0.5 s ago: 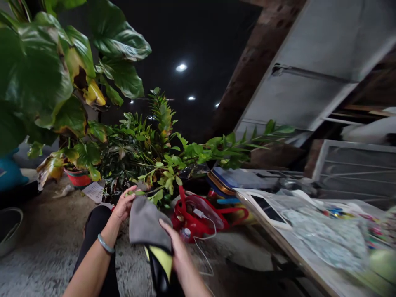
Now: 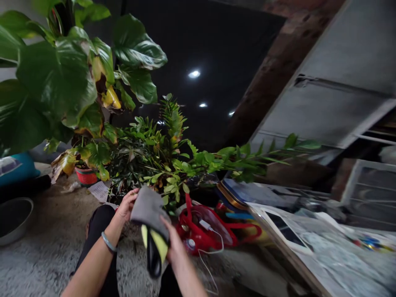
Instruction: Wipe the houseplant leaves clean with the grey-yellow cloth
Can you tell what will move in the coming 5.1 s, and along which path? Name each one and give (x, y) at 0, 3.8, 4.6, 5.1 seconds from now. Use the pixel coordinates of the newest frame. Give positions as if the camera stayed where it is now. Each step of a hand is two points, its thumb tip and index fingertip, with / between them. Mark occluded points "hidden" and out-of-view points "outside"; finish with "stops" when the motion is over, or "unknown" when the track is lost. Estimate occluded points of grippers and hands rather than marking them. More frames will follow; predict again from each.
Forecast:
grey-yellow cloth: hidden (123, 211) (213, 221) (198, 221)
left hand: (138, 196)/(138, 190) (115, 185)/(124, 185) (128, 192)/(134, 191) (132, 190)/(139, 189)

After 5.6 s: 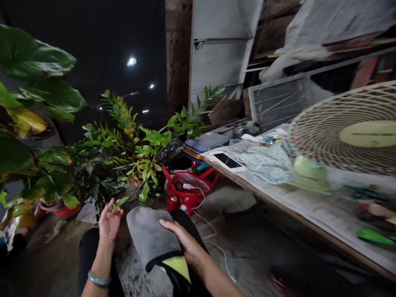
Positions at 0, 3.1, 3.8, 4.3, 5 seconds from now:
clear plastic cup: hidden hidden hidden (271, 172) (231, 151)

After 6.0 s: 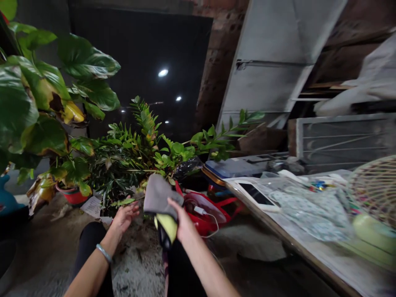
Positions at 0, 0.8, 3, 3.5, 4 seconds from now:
grey-yellow cloth: (162, 206) (156, 207) (103, 212) (107, 214) (110, 216)
left hand: (135, 208)/(131, 202) (126, 208)/(124, 199) unknown
right hand: (171, 199)/(169, 198) (156, 209)/(158, 203) (102, 201)/(105, 204) (108, 203)/(110, 206) (112, 206)/(112, 208)

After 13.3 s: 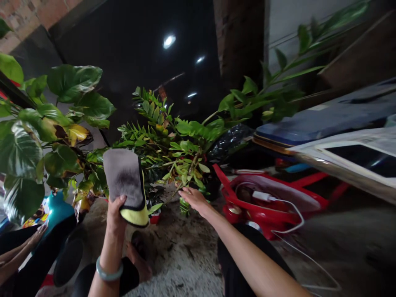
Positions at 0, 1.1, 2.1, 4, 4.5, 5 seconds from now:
grey-yellow cloth: (126, 185) (134, 187) hidden hidden (180, 207) (168, 215)
left hand: (126, 197)/(124, 191) (133, 202)/(130, 192) unknown

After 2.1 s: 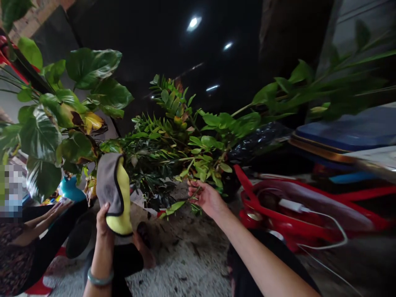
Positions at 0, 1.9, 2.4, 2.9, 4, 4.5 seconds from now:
grey-yellow cloth: hidden hidden (196, 205) (182, 211) (145, 206) (149, 222)
right hand: (195, 183)/(192, 183) (200, 184)/(198, 186) (206, 174)/(199, 180) (204, 185)/(204, 184) (201, 182)/(201, 181) (200, 183)/(200, 181)

